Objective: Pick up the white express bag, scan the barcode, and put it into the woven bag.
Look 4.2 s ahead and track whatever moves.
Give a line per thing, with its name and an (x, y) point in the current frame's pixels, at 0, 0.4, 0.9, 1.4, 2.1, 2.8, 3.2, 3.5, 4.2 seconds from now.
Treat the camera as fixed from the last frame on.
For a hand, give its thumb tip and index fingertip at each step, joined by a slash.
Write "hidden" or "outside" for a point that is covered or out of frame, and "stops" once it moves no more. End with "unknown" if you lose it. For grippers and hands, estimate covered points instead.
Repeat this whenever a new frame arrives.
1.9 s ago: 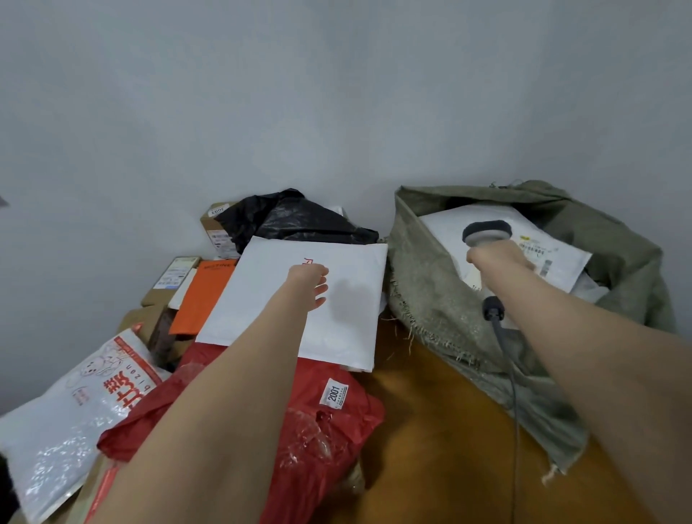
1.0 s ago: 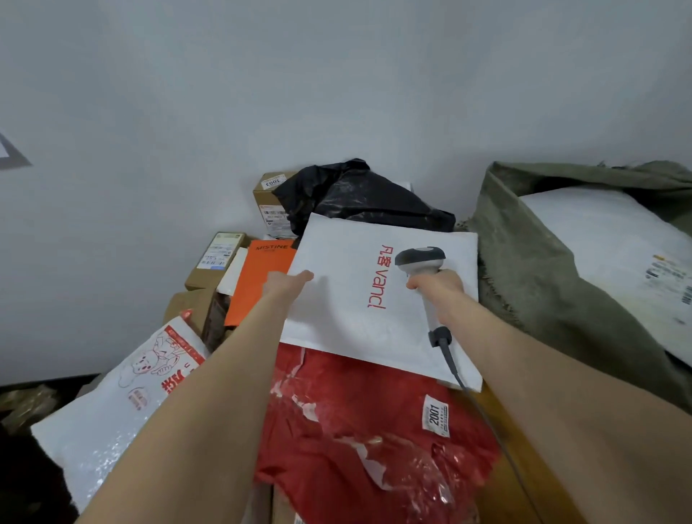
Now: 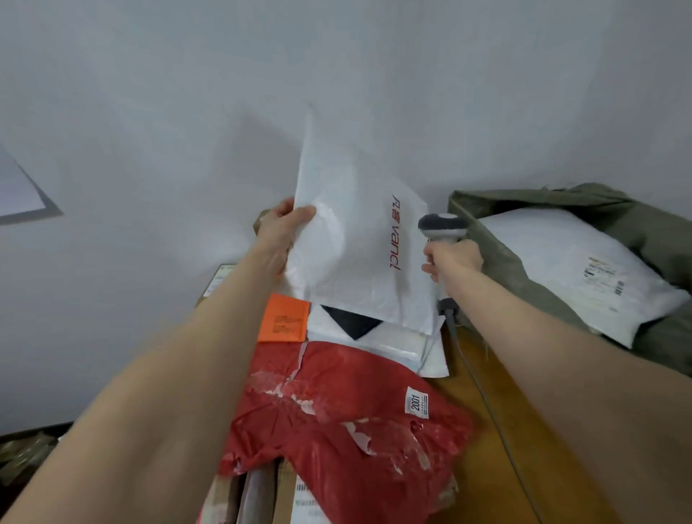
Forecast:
white padded express envelope: (359, 238) (366, 165) (367, 294) (362, 317) (361, 320) (370, 333) (363, 293) (350, 293) (340, 293)
gray handheld barcode scanner: (444, 230) (477, 230) (464, 272) (402, 281) (387, 288) (387, 294) (399, 251) (377, 243) (347, 239)
left hand: (314, 213)/(313, 204) (331, 168)/(342, 150) (358, 343)/(373, 336) (314, 302)/(288, 292) (329, 297)/(322, 310) (341, 303)/(331, 319) (334, 299)/(333, 298) (321, 305)/(320, 303) (308, 307)/(306, 310)
right hand: (428, 247)/(433, 250) (450, 238)/(452, 247) (450, 288)/(459, 292) (391, 299)/(404, 298) (381, 307)/(390, 306) (382, 315)/(391, 311) (387, 276)/(388, 275) (368, 268)/(369, 268) (346, 269)/(344, 271)

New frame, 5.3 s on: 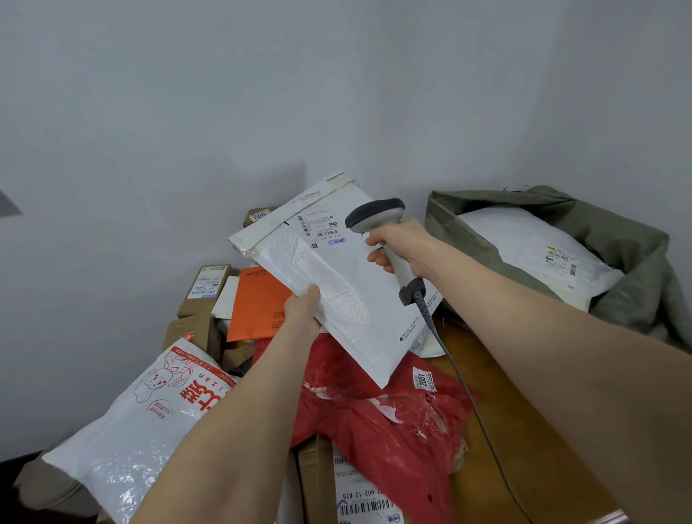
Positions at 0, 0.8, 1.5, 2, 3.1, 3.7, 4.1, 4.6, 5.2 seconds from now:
white padded express envelope: (341, 276) (394, 256) (560, 205) (637, 200) (575, 250) (656, 208) stops
gray handheld barcode scanner: (377, 218) (442, 216) (579, 195) (617, 187) (502, 255) (617, 239) (652, 174) (646, 180) (591, 238)
green woven sack: (557, 281) (557, 281) (557, 281) (557, 281) (562, 285) (558, 296) (594, 279) (593, 283) (584, 290)
left hand: (319, 289)/(318, 290) (341, 280)/(329, 281) (474, 232)/(453, 232) (547, 204)/(534, 205) (507, 211)/(491, 223) (548, 289)/(513, 290) (562, 193)/(573, 193) (550, 223)/(526, 229) (586, 278)/(543, 279)
right hand: (373, 243)/(372, 244) (436, 238)/(437, 239) (565, 221)/(575, 224) (607, 206)/(616, 208) (518, 260)/(501, 262) (623, 252)/(623, 254) (651, 188)/(638, 197) (649, 192)/(647, 192) (601, 250)/(592, 246)

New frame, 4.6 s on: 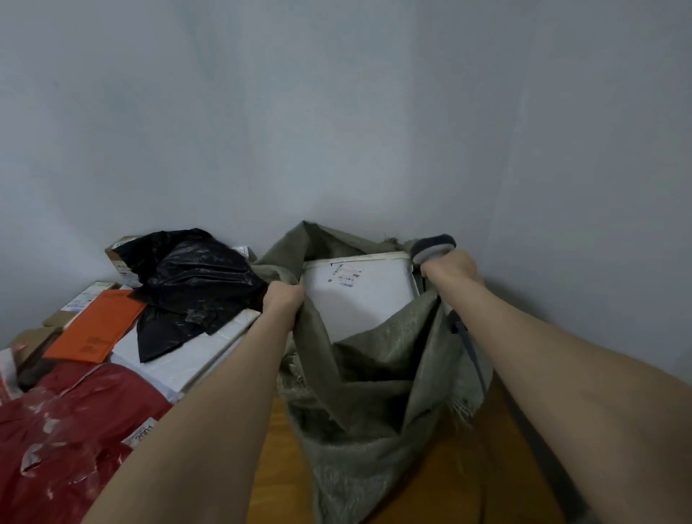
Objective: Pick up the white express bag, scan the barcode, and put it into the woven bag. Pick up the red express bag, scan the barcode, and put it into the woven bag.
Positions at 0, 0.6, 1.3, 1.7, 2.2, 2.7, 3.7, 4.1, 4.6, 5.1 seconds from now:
white padded express envelope: (359, 294) (359, 294) (383, 294) (379, 309) (377, 311) (360, 316) stops
gray handheld barcode scanner: (434, 251) (386, 309) (417, 223) (411, 244) (458, 176) (423, 210) (339, 322) (261, 343) (180, 368) (173, 378)
green woven sack: (373, 362) (380, 371) (388, 364) (376, 360) (384, 339) (386, 364) (384, 370) (393, 350) stops
left hand: (299, 289)/(289, 292) (352, 356)/(328, 347) (365, 262)/(361, 251) (386, 293)/(386, 268) (382, 294)/(381, 274) (307, 304)/(294, 293) (273, 356)/(272, 355) (201, 403)/(200, 392) (111, 403)/(117, 401) (117, 399)/(122, 397)
right hand: (426, 266)/(443, 265) (381, 326)/(396, 318) (408, 235)/(415, 238) (397, 258)/(403, 261) (442, 190)/(447, 192) (414, 226)/(426, 226) (326, 340)/(336, 341) (243, 366)/(250, 370) (159, 390)/(174, 390) (152, 398)/(184, 393)

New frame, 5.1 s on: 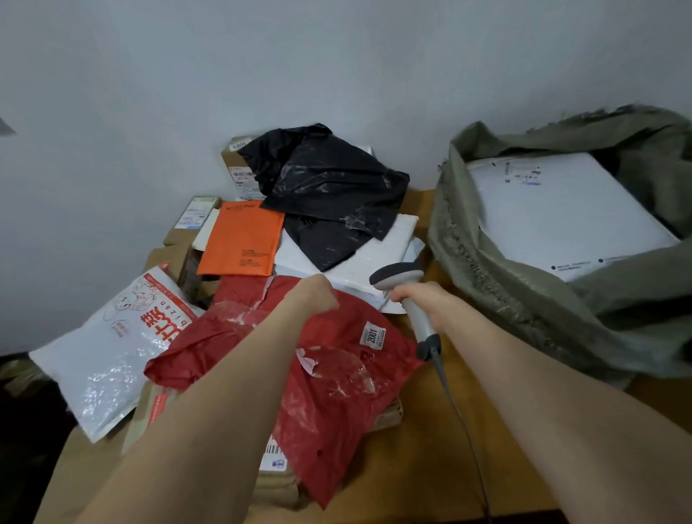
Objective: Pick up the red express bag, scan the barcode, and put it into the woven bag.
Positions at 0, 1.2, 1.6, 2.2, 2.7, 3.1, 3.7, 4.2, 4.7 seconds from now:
red plastic express bag: (314, 362) (304, 355) (304, 355) (314, 332) (338, 226) (299, 229) (295, 265) (279, 266) (274, 258)
gray handheld barcode scanner: (397, 280) (316, 278) (311, 269) (323, 245) (422, 170) (361, 205) (348, 222) (352, 248) (339, 255)
left hand: (332, 304)/(328, 304) (189, 327)/(170, 329) (186, 313)/(178, 320) (199, 231)/(200, 238) (253, 86)/(246, 64) (225, 112)/(222, 103) (286, 287)/(265, 288) (272, 276)/(249, 280) (271, 269)/(254, 282)
right hand: (389, 299)/(403, 295) (310, 298)/(316, 295) (303, 291)/(306, 294) (314, 263)/(319, 266) (395, 201)/(400, 196) (347, 225)/(345, 226) (322, 239)/(344, 242) (331, 268)/(344, 269) (320, 275)/(335, 275)

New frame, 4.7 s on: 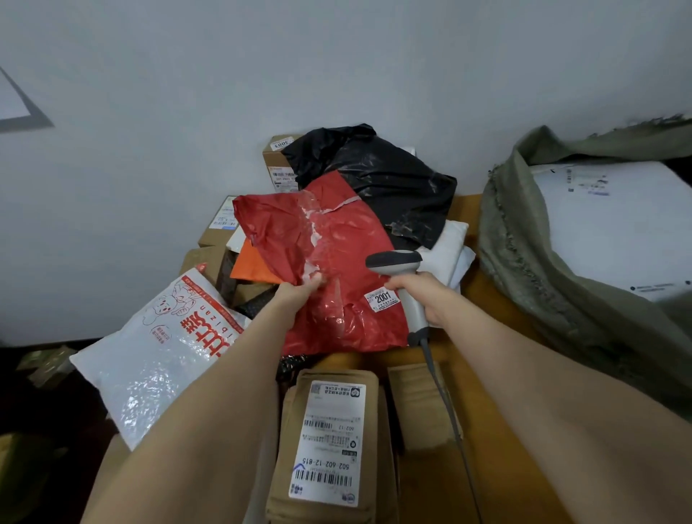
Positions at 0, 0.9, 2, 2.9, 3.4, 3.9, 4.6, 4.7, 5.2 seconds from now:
red plastic express bag: (322, 265) (324, 270) (323, 269) (322, 268) (366, 227) (439, 232) outside outside outside
gray handheld barcode scanner: (395, 265) (407, 277) (405, 275) (406, 223) (449, 164) (536, 157) outside outside outside
left hand: (320, 277)/(299, 290) (311, 296)/(284, 294) (312, 297)/(284, 294) (294, 257)/(293, 257) (320, 201)/(319, 197) (390, 202)/(400, 187) outside (683, 195)/outside (684, 252)/(625, 210)
right hand: (377, 286)/(387, 285) (405, 300)/(412, 307) (404, 297)/(413, 301) (389, 245)/(393, 246) (430, 180)/(428, 191) (514, 174)/(502, 187) outside outside outside

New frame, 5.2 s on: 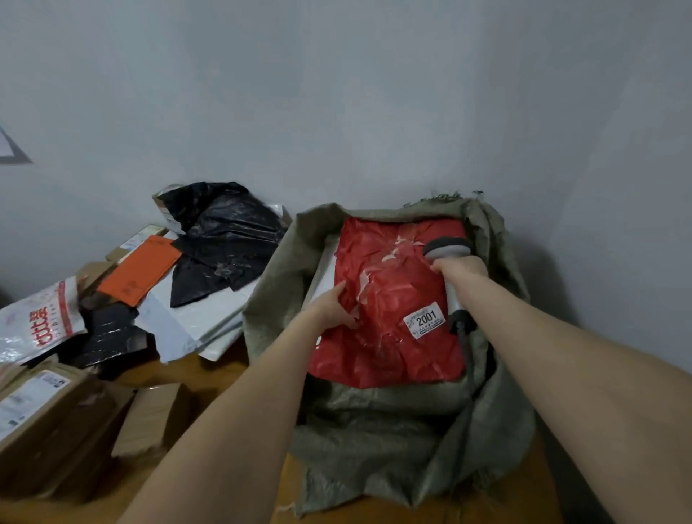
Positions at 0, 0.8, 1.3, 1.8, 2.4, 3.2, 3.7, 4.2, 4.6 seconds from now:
red plastic express bag: (395, 300) (388, 312) (372, 318) (375, 307) stops
gray handheld barcode scanner: (448, 252) (436, 275) (469, 341) (553, 258) (453, 312) (537, 212) (472, 227) (356, 345) (364, 322)
green woven sack: (395, 351) (395, 351) (395, 351) (372, 395) (378, 384) (361, 387) (365, 424) (377, 400) (367, 394)
left hand: (358, 328)/(346, 283) (384, 336)/(384, 300) (378, 418)/(414, 345) (388, 375)/(382, 360) (326, 323)/(309, 285) (225, 176)/(247, 173) (312, 290)/(252, 265) (291, 311)/(282, 316) (283, 327)/(267, 329)
right hand: (423, 266)/(454, 275) (416, 293)/(430, 297) (431, 349)/(452, 358) (504, 289)/(507, 282) (436, 334)/(463, 330) (520, 232)/(535, 235) (459, 252)/(476, 253) (352, 378)/(370, 367) (354, 343)/(382, 328)

